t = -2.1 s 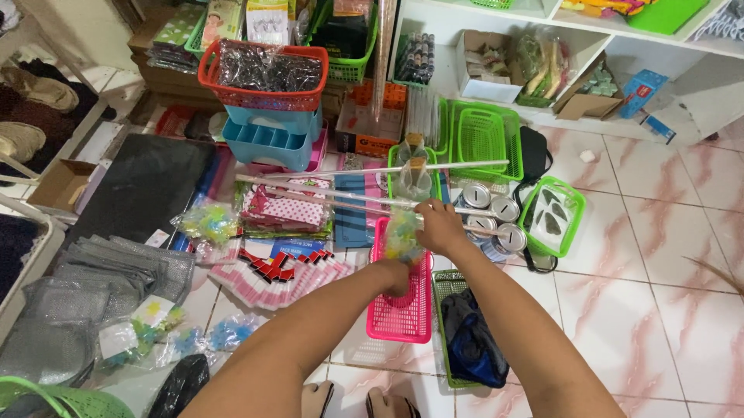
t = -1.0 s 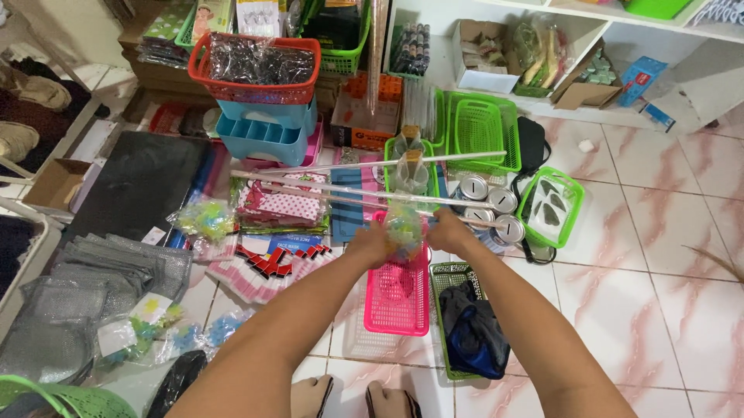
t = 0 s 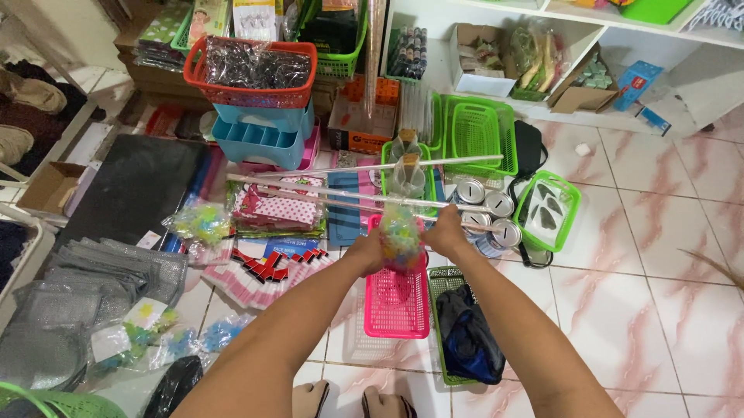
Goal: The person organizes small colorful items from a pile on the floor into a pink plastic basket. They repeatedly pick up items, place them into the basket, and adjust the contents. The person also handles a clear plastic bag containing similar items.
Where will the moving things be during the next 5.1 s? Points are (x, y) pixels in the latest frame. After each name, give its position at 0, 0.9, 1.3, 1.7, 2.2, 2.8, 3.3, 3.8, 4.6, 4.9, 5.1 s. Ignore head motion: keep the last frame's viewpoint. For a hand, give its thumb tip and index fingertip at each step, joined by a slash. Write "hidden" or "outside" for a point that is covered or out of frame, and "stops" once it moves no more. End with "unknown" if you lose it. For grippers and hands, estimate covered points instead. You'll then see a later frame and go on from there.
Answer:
clear packet of yellow, green and blue items: (200, 222) (200, 222) (200, 222) (200, 222) (200, 222) (200, 222) (200, 222) (200, 222) (177, 222) (181, 228) (217, 187)
left hand: (393, 262)/(380, 232) (393, 252)/(382, 219) (398, 255)/(385, 216) (393, 257)/(381, 228) (392, 250)/(379, 231) (374, 229)/(360, 228) (237, 240)/(228, 252) (177, 248)/(173, 255) (170, 223)/(170, 231) (165, 221)/(179, 223) (184, 177)/(198, 185)
right hand: (421, 231)/(445, 212) (424, 226)/(442, 219) (419, 224)/(436, 206) (422, 231)/(425, 226) (422, 240)/(430, 227) (403, 207)/(419, 201) (293, 227)/(305, 224) (227, 232)/(234, 228) (183, 227)/(191, 211) (172, 233)/(192, 212) (213, 201)/(237, 171)

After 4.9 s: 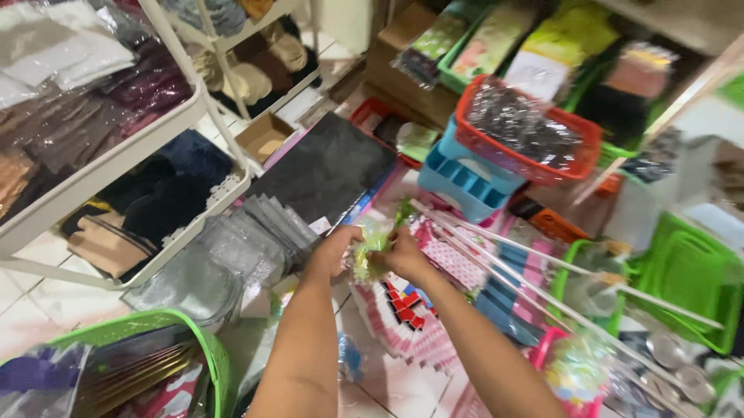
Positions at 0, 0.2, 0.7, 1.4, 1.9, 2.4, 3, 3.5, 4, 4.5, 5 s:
clear packet of yellow, green and blue items: (371, 246) (443, 241) (655, 373) (607, 382) (599, 394) outside outside outside outside outside outside
left hand: (362, 235)/(370, 239) (425, 220)/(429, 231) (637, 343)/(613, 315) (592, 350)/(561, 341) (618, 384)/(611, 370) (639, 414)/(636, 392) outside/(632, 386) (662, 407)/(652, 396) outside/(687, 402) outside/(694, 403) (707, 403)/(691, 399)
right hand: (369, 255)/(390, 239) (443, 261)/(470, 233) outside/(694, 380) outside/(634, 377) (639, 412)/(652, 381) (711, 408)/(707, 410) (721, 413)/(716, 411) outside outside outside outside

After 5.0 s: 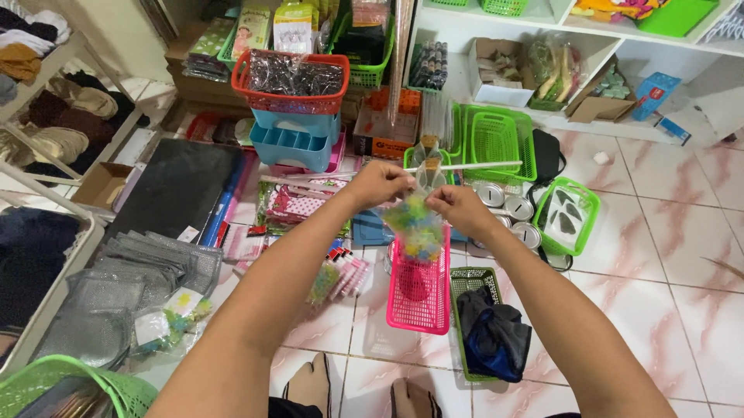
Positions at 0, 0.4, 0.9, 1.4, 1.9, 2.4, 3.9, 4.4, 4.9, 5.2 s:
clear packet of yellow, green and blue items: (412, 215) (413, 213) (403, 214) (419, 232) (430, 232) (434, 218) (433, 212) (429, 219) (427, 230) (440, 237)
left hand: (414, 182)/(414, 187) (404, 176)/(406, 183) (417, 184)/(416, 190) (414, 216)/(410, 208) (415, 222)/(413, 217) (431, 212)/(427, 199) (432, 202)/(432, 191) (410, 209)/(408, 202) (399, 223)/(400, 218) (426, 246)/(429, 219)
right hand: (428, 202)/(429, 206) (431, 198)/(442, 204) (425, 214)/(425, 205) (434, 215)/(436, 214) (447, 222)/(449, 228) (448, 207)/(449, 208) (439, 193)/(442, 195) (442, 195)/(443, 199) (435, 208)/(438, 210) (434, 222)/(436, 222)

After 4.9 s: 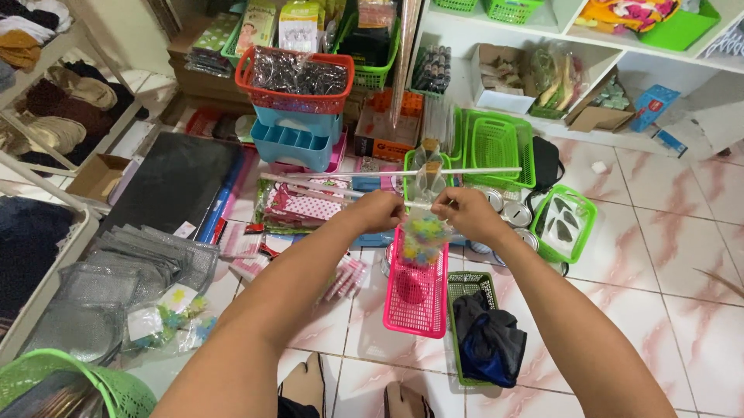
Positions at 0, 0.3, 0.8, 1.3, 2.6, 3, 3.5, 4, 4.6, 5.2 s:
clear packet of yellow, green and blue items: (425, 229) (438, 237) (428, 238) (423, 236) (422, 237) (422, 237) (423, 237) (421, 244) stops
left hand: (398, 221)/(398, 216) (424, 245)/(427, 219) (417, 246)/(414, 241) (410, 245)/(405, 240) (409, 234)/(403, 209) (409, 237)/(407, 217) (419, 238)/(415, 213) (428, 243)/(412, 184) (428, 234)/(419, 209) (411, 208)/(408, 210)
right hand: (433, 207)/(436, 210) (432, 221)/(435, 221) (449, 243)/(448, 228) (439, 243)/(441, 235) (439, 239)/(446, 215) (439, 242)/(445, 217) (438, 244)/(439, 218) (435, 247)/(437, 226) (437, 244)/(438, 221) (444, 216)/(444, 213)

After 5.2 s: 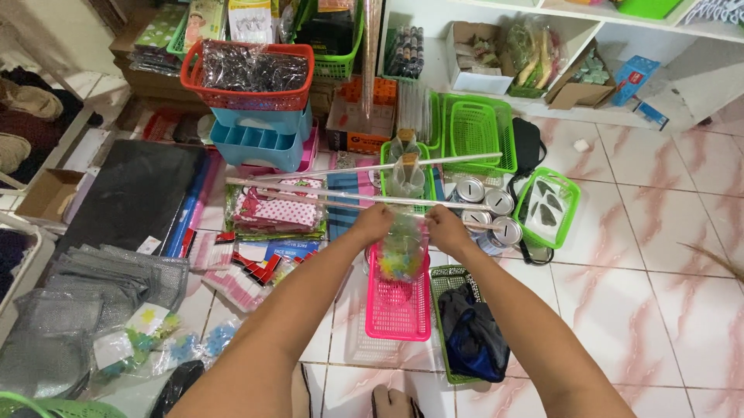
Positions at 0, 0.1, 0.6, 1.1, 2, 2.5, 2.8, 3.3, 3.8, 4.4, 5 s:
left hand: (391, 213)/(388, 214) (391, 212)/(388, 213) (383, 237)/(380, 234) (390, 238)/(379, 221) (389, 238)/(382, 226) (388, 226)/(382, 201) (396, 226)/(394, 189) (390, 218)/(397, 211) (394, 218)/(396, 212) (388, 215)/(387, 207) (393, 213)/(396, 210)
right hand: (426, 220)/(426, 217) (426, 218)/(425, 218) (426, 239)/(431, 231) (425, 240)/(432, 220) (431, 234)/(432, 218) (426, 227)/(432, 213) (419, 227)/(422, 200) (418, 222)/(417, 212) (418, 221)/(419, 215) (419, 221)/(418, 212) (411, 219)/(413, 216)

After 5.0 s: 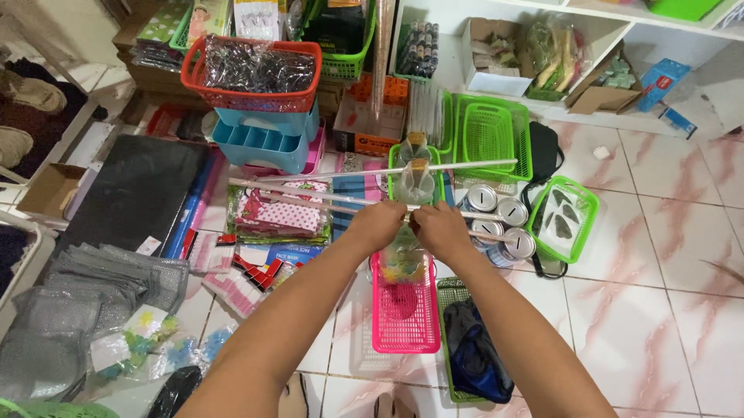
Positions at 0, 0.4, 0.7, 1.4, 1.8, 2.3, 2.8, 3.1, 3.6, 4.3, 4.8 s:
small clear packet of colorful items: (273, 308) (273, 308) (273, 308) (273, 308) (273, 308) (273, 308) (273, 308) (273, 308) (262, 304) (266, 264) (336, 274)
left hand: (396, 220)/(399, 216) (361, 258)/(357, 249) (378, 259)/(369, 242) (387, 239)/(383, 230) (388, 240)/(388, 220) (392, 248)/(386, 210) (390, 244)/(382, 207) (346, 248)/(340, 226) (266, 292)/(264, 286) (294, 265)/(297, 252) (362, 229)/(365, 216)
right hand: (414, 226)/(417, 223) (427, 222)/(425, 211) (428, 232)/(426, 225) (435, 228)/(436, 209) (430, 229)/(442, 217) (437, 224)/(449, 211) (439, 219)/(450, 198) (380, 228)/(383, 211) (302, 288)/(302, 271) (299, 266)/(294, 234) (383, 240)/(390, 237)

